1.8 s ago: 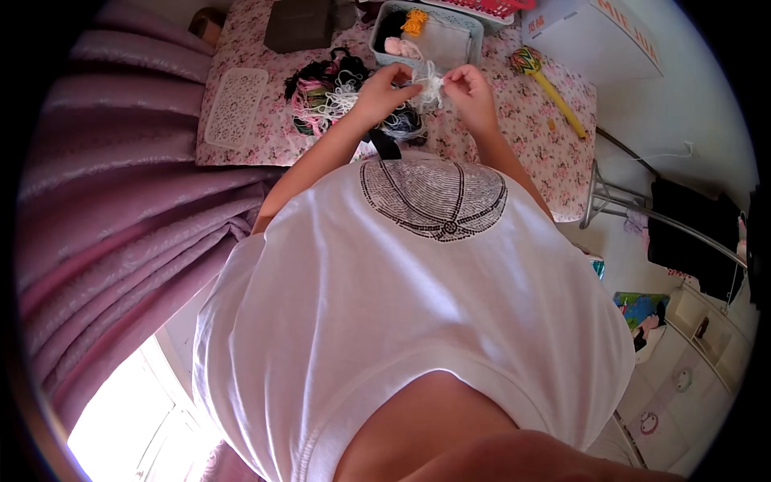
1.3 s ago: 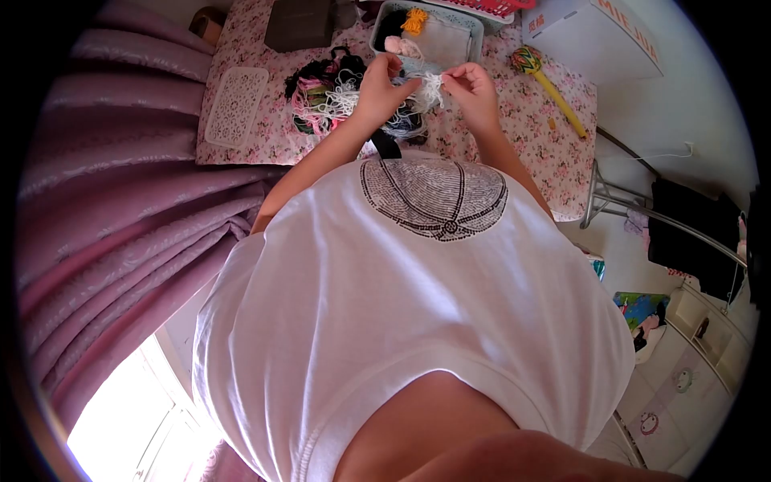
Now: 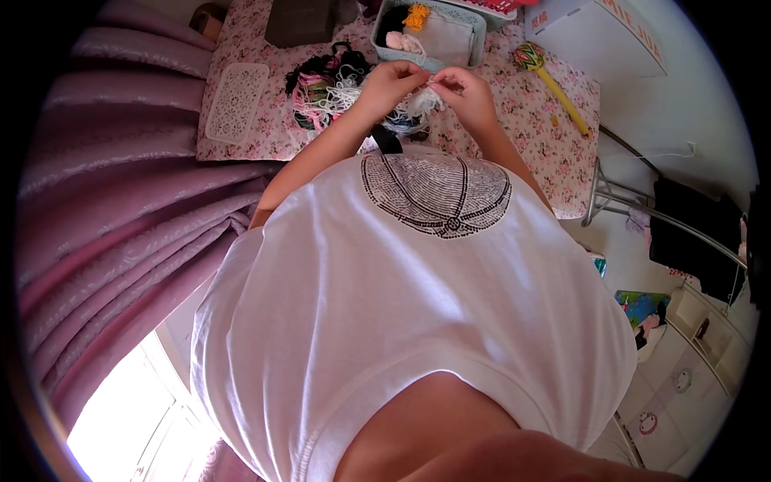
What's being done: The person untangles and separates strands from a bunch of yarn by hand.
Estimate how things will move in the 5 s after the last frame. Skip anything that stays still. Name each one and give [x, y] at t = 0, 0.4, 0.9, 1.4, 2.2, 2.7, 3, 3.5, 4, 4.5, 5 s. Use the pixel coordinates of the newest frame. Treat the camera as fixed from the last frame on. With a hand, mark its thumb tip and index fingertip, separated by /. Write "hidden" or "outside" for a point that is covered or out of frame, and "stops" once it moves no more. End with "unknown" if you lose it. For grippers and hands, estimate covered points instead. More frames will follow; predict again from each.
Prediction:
tangled white yarn: [420, 102] [417, 104] [420, 98] [422, 93] [416, 96] [399, 101] [384, 102] [383, 100] [408, 102] [411, 95] [417, 93]
left hand: [425, 76]/[425, 79] [426, 81]/[423, 81] [419, 80]/[416, 81] [410, 79]/[408, 82] [411, 83]/[406, 80] [396, 82]/[391, 81] [381, 77]/[379, 78] [374, 77]/[374, 80] [413, 81]/[413, 79] [418, 91]/[418, 77] [407, 80]/[416, 73]
right hand: [434, 86]/[436, 80] [435, 86]/[439, 81] [440, 81]/[439, 81] [451, 83]/[455, 80] [467, 69]/[469, 82] [520, 81]/[505, 88] [546, 96]/[528, 100] [495, 111]/[497, 103] [428, 85]/[428, 81] [429, 87]/[429, 79] [445, 76]/[438, 75]

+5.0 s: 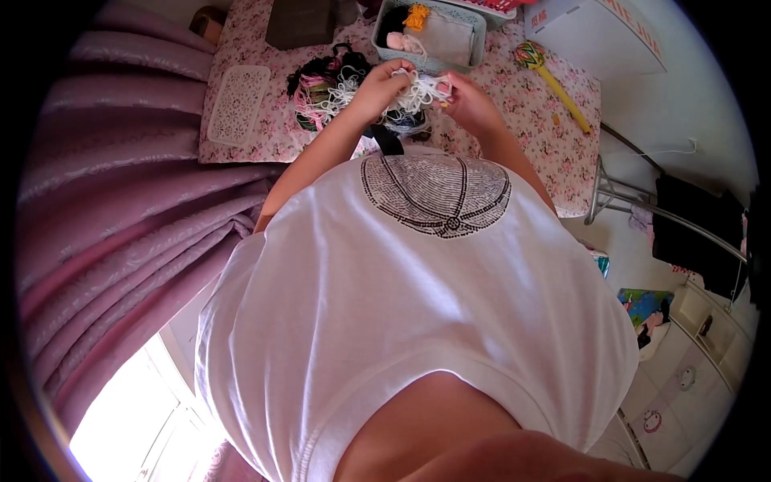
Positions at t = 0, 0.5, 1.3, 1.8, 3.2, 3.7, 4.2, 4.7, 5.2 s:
tangled white yarn: [419, 93] [431, 86] [424, 91] [427, 82] [403, 95] [444, 89] [453, 88] [428, 102] [431, 100]
left hand: [410, 80]/[418, 73] [422, 87]/[418, 81] [387, 70]/[393, 68] [424, 74]/[434, 67] [383, 69]/[387, 73] [429, 88]/[432, 66] [429, 82]/[434, 86] [432, 88]/[434, 86] [420, 71]/[419, 80]
right hand: [447, 76]/[440, 75] [477, 67]/[471, 71] [507, 85]/[500, 85] [435, 90]/[433, 72] [453, 100]/[454, 99] [457, 82]/[446, 79] [473, 74]/[465, 74] [450, 84]/[445, 82] [466, 78]/[463, 76]

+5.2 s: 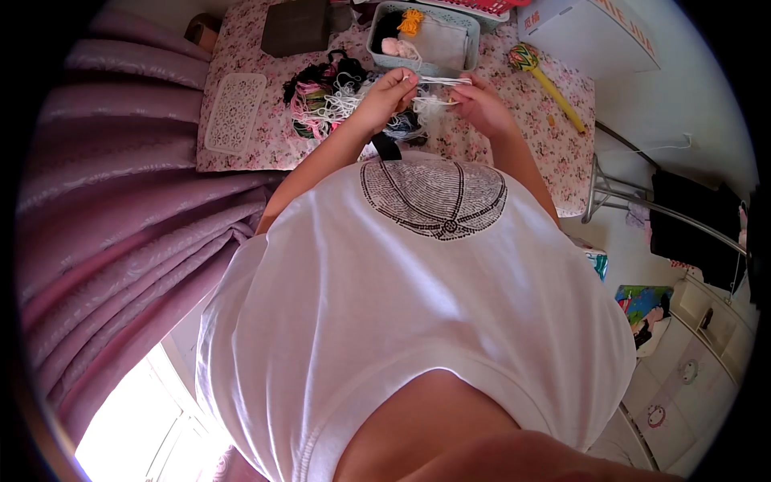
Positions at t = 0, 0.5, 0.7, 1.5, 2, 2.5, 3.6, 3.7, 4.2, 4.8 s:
left hand: [416, 77]/[415, 86] [404, 82]/[410, 90] [415, 87]/[422, 92] [421, 87]/[422, 88] [420, 83]/[421, 88] [430, 100]/[428, 88] [429, 98]/[429, 92] [427, 97]/[427, 92] [425, 90]/[426, 89] [428, 101]/[425, 99]
right hand: [462, 83]/[459, 81] [503, 79]/[494, 84] [470, 86]/[466, 84] [427, 94]/[432, 91] [440, 92]/[434, 91] [441, 90]/[434, 88] [447, 87]/[438, 88] [447, 87]/[439, 88] [437, 96]/[434, 96] [435, 95]/[433, 97]

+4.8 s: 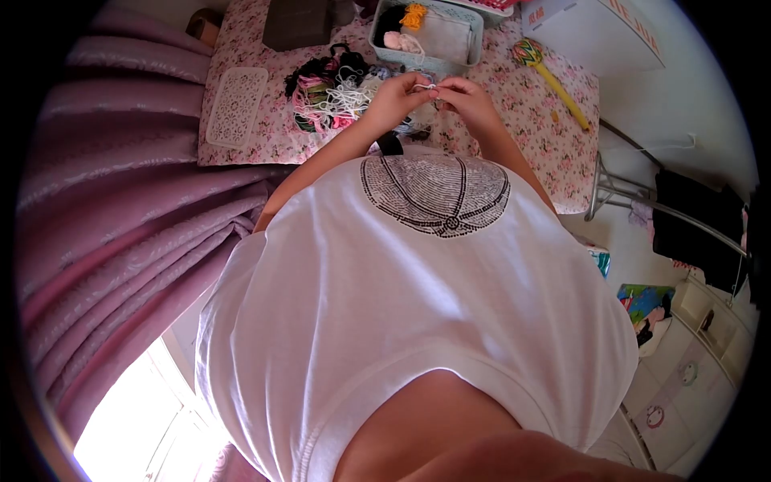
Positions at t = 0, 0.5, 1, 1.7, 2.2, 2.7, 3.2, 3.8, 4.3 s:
tangled white yarn: [420, 110] [415, 112] [404, 109] [395, 105] [414, 93] [448, 88] [438, 90] [431, 102] [428, 100]
left hand: [431, 94]/[428, 92] [415, 99]/[411, 97] [407, 93]/[405, 92] [390, 91]/[387, 91] [412, 79]/[412, 81] [406, 76]/[411, 78] [425, 81]/[428, 78] [426, 87]/[427, 85] [420, 82]/[423, 85]
right hand: [439, 89]/[436, 90] [451, 97]/[451, 99] [478, 72]/[475, 83] [503, 77]/[487, 93] [432, 101]/[437, 75] [457, 78]/[450, 74] [440, 84]/[437, 73] [437, 86]/[435, 82] [452, 78]/[439, 74]

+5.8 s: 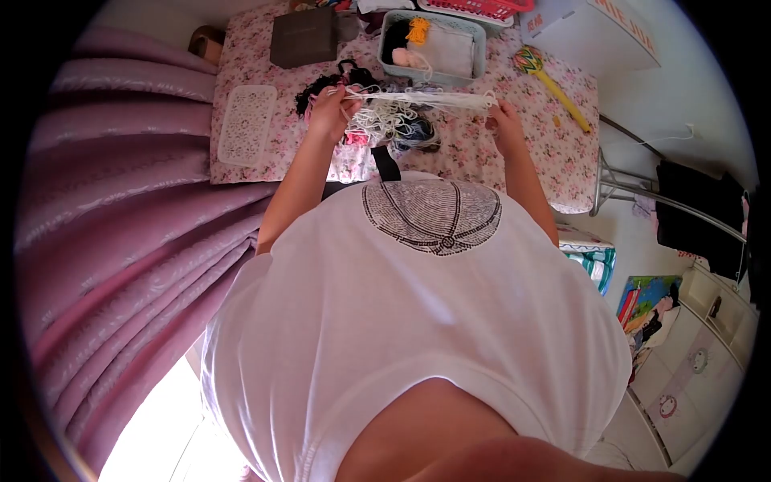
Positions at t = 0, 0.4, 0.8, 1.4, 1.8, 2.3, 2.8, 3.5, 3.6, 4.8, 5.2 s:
tangled white yarn: [398, 110] [379, 111] [380, 115] [379, 112] [388, 105] [379, 107] [380, 112] [398, 112] [398, 119] [386, 109] [373, 110]
left hand: [340, 87]/[343, 88] [309, 87]/[313, 90] [359, 92]/[356, 95] [362, 93]/[365, 91] [321, 79]/[323, 74] [308, 95]/[310, 91] [371, 100]/[377, 97] [380, 107]/[380, 95] [403, 113]/[406, 101] [379, 96]/[382, 99] [353, 94]/[353, 104]
right hand: [491, 106]/[487, 99] [510, 113]/[512, 111] [476, 114]/[481, 105] [434, 98]/[431, 101] [491, 101]/[487, 98] [526, 113]/[528, 108] [379, 114]/[381, 95] [440, 103]/[440, 100] [409, 111]/[409, 104] [432, 108]/[436, 110] [508, 91]/[503, 92]

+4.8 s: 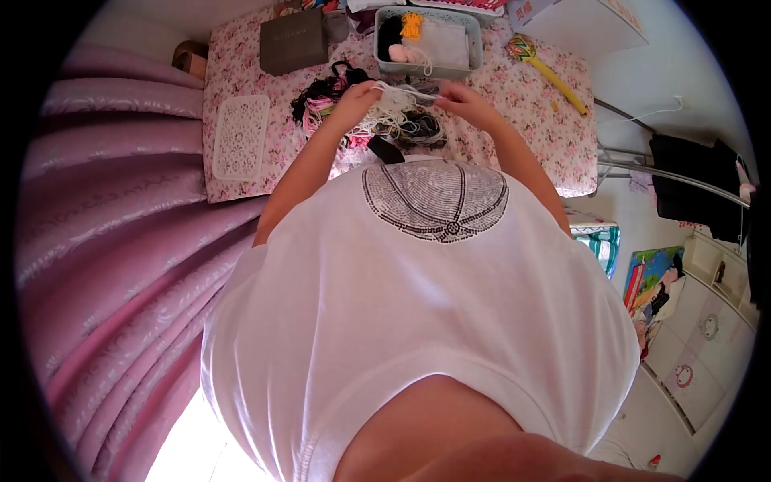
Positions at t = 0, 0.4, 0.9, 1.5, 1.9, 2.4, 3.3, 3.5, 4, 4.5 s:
tangled white yarn: [389, 106] [375, 109] [392, 110] [385, 109] [391, 108] [401, 106] [404, 114] stops
left hand: [382, 93]/[384, 96] [353, 94]/[354, 104] [393, 93]/[397, 100] [372, 102]/[371, 94] [422, 115]/[425, 102] [404, 90]/[408, 102] [412, 91]/[413, 89] stops
right hand: [437, 102]/[441, 104] [510, 78]/[505, 80] [408, 114]/[406, 95] [453, 84]/[450, 85] [427, 86]/[424, 86] [436, 97]/[433, 90] [423, 93]/[424, 89] stops

